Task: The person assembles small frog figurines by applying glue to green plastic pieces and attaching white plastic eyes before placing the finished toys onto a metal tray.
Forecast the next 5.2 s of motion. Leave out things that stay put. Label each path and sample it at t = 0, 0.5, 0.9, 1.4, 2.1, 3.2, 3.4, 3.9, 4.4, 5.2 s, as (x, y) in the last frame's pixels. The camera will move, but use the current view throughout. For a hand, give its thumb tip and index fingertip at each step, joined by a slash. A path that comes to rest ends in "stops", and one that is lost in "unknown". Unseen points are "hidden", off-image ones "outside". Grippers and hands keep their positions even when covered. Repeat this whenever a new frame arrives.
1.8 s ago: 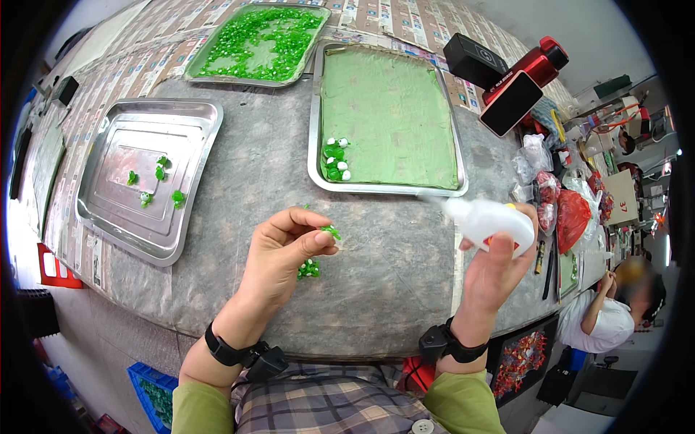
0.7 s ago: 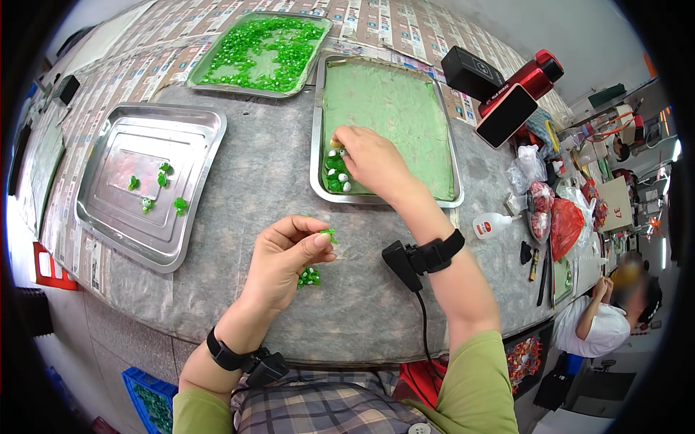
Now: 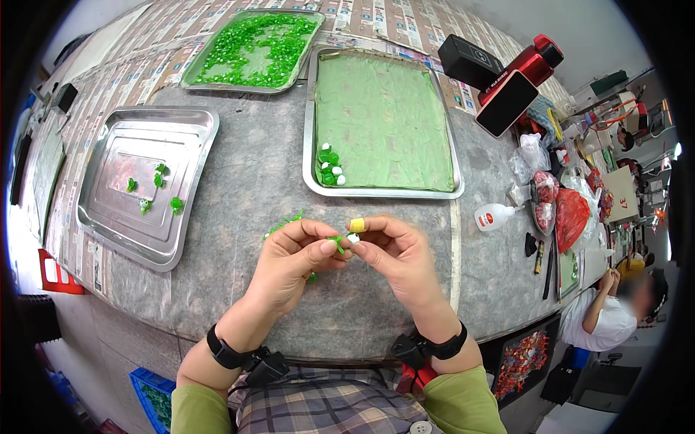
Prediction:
green frog body: (337, 242) (337, 246) (340, 246) (347, 258) (212, 187) (221, 174) (220, 173) (173, 180) (179, 175) (179, 175)
green frog head with white eyes: (353, 238) (351, 246) (350, 246) (355, 255) (213, 184) (223, 170) (220, 171) (174, 177) (179, 174) (179, 174)
green frog body: hidden hidden hidden hidden hidden hidden hidden (371, 227) (328, 233) (330, 236)
left hand: (329, 243)/(335, 234) (328, 244)/(331, 237) (333, 248)/(333, 241) (340, 261)/(337, 254) (221, 191)/(210, 171) (267, 212)/(264, 203) (221, 177)/(219, 167) (189, 174)/(183, 152) (324, 237)/(335, 226) (318, 234)/(328, 223)
right hand: (359, 247)/(354, 224) (362, 252)/(353, 236) (357, 256)/(356, 237) (361, 258)/(350, 242) (306, 290)/(293, 281) (380, 230)/(385, 223) (379, 228)/(385, 221) (382, 228)/(383, 225) (393, 241)/(396, 229) (481, 217)/(490, 209)

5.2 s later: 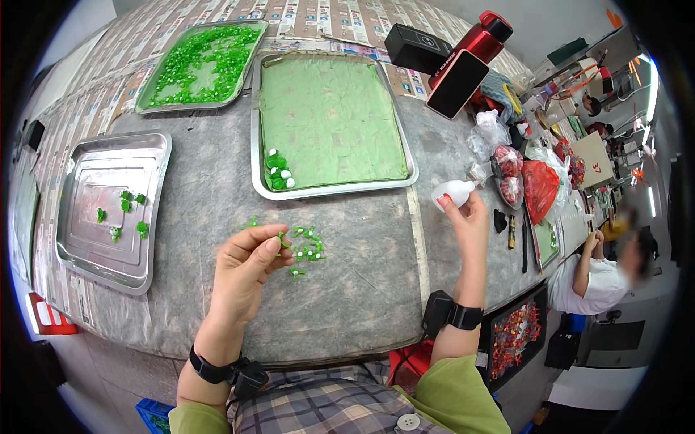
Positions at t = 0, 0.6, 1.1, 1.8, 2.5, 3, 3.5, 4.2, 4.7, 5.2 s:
white glue bottle: (452, 194) (365, 206) (354, 213) (349, 218) (342, 228) (336, 227) (377, 223) (384, 246) (387, 243) (392, 245)
right hand: (441, 200)/(450, 190) (358, 223)/(364, 191) (352, 230)/(355, 197) (339, 241)/(341, 209) (335, 247)/(327, 224) (329, 252)/(330, 219) (353, 247)/(373, 211) (359, 274)/(390, 227) (366, 270)/(394, 225) (377, 267)/(399, 224)

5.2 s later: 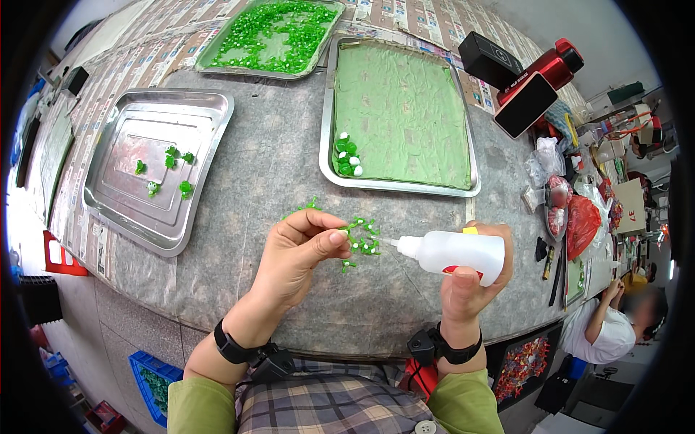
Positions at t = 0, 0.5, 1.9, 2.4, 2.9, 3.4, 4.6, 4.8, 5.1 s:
white glue bottle: (458, 255) (448, 252) (511, 212) stops
green frog body: (346, 232) (346, 230) (342, 226) (356, 237) (359, 240) (360, 246) (188, 176) (171, 169) (171, 169)
green frog head with white eyes: (343, 138) (343, 138) (346, 131) (373, 232) (375, 243) (370, 245) (188, 174) (171, 167) (171, 167)
left hand: (338, 232)/(340, 226) (338, 231)/(339, 221) (331, 226)/(333, 218) (341, 235)/(344, 228) (345, 237)/(349, 230) (352, 246)/(354, 238) (164, 162)/(173, 153) (283, 208)/(289, 191) (374, 269)/(378, 255)
right hand: (451, 276)/(472, 236) (439, 267)/(464, 234) (344, 136)/(351, 126) (375, 240)/(373, 220) (382, 250)/(380, 231) (377, 252)/(375, 235) (379, 253)/(386, 247) (378, 249)/(387, 243) (376, 256)/(383, 248)

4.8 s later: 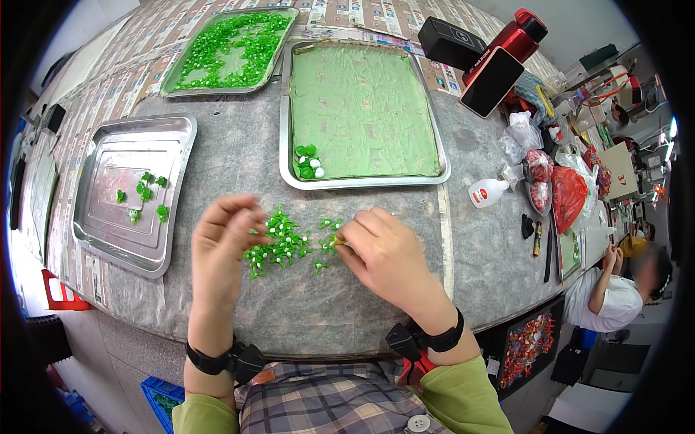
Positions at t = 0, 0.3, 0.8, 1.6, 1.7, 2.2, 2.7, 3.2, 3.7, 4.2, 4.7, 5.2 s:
white glue bottle: (485, 192) (485, 192) (485, 192) (485, 192) (485, 192) (485, 192) (485, 192) (485, 192) (483, 190) (465, 195) (396, 250) (394, 251)
green frog body: (335, 242) hidden hidden hidden hidden hidden (324, 244) (304, 235) (305, 244) stops
left hand: (239, 220)/(244, 204) (335, 269)/(334, 255) (368, 281)/(361, 272) (364, 279)/(358, 271) (365, 279)/(359, 270) (362, 306)/(378, 289) (324, 252)/(327, 232) (298, 239)/(302, 222) (298, 241)/(302, 234) stops
right hand: (343, 248)/(350, 241) (341, 256)/(345, 247) (344, 262)/(342, 248) (348, 255)/(348, 243) (348, 254)/(348, 243) (345, 252)/(352, 245) (339, 257)/(344, 245) (380, 236)/(381, 217) (479, 199)/(492, 184) (466, 209)/(470, 176) (382, 284)/(429, 223) (371, 281)/(417, 226)

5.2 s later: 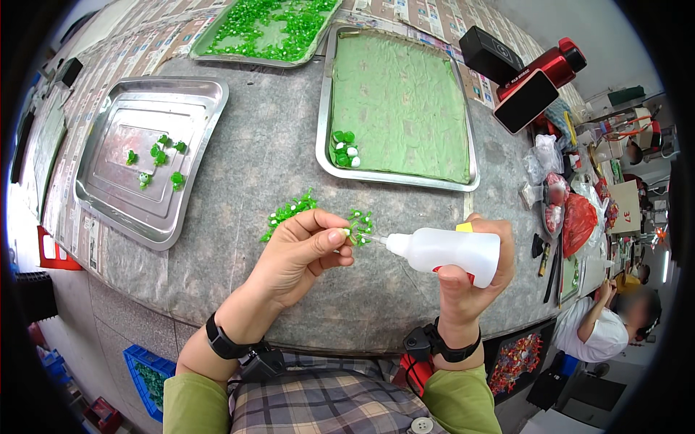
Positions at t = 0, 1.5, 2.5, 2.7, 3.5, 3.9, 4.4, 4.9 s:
white glue bottle: (451, 254) (512, 221) (502, 205) stops
green frog body: (347, 232) (346, 225) (343, 218) (347, 223) (363, 240) (368, 249) (370, 249) (363, 241)
green frog head with white eyes: (349, 137) (349, 137) (349, 137) (350, 133) (371, 238) stops
left hand: (335, 231)/(341, 227) (336, 229)/(335, 218) (328, 221)/(330, 213) unknown
right hand: (417, 280)/(465, 233) (514, 226)/(521, 208) (371, 139)/(373, 126) (358, 138)/(361, 127) (378, 249)/(372, 225) (382, 241)/(373, 223) (380, 243)/(375, 226) (378, 247)/(376, 228)

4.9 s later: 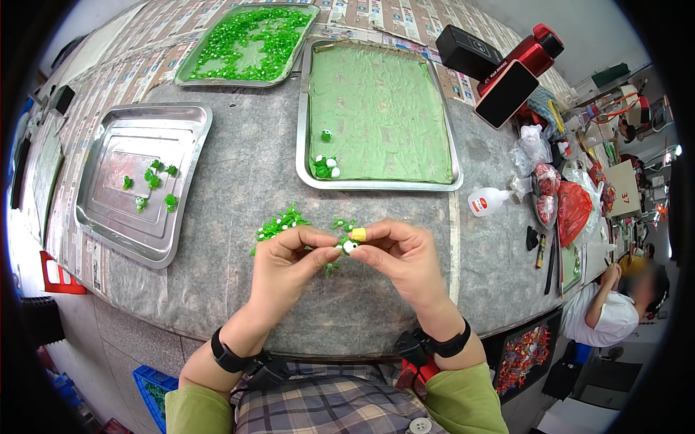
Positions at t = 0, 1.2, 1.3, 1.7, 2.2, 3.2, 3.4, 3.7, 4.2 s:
white glue bottle: (485, 201) (485, 201) (485, 201) (485, 201) (485, 201) (485, 201) (485, 201) (490, 199) (457, 242)
green frog body: (341, 247) (343, 251) (343, 251) (349, 255) (189, 185) (178, 183) stops
green frog head with white eyes: (350, 246) (349, 246) (349, 246) (354, 248) (191, 181) (178, 180) stops
green frog body: hidden hidden hidden hidden hidden (338, 235) (329, 236) (334, 242) (326, 242)
left hand: (333, 251)/(331, 243) (337, 254)/(334, 247) (337, 255)/(334, 248) (341, 258)/(341, 252) (185, 192)/(185, 189) (330, 240)/(336, 230) (323, 236)/(332, 225) (321, 241)/(331, 228) (316, 240)/(319, 235)
right hand: (359, 253)/(357, 235) (355, 243)/(345, 235) (356, 244)/(346, 235) (364, 244)/(352, 238) (374, 231)/(376, 226) (504, 211)/(508, 207) (514, 204)/(526, 197) (483, 201)/(488, 190) (451, 271)/(478, 218)

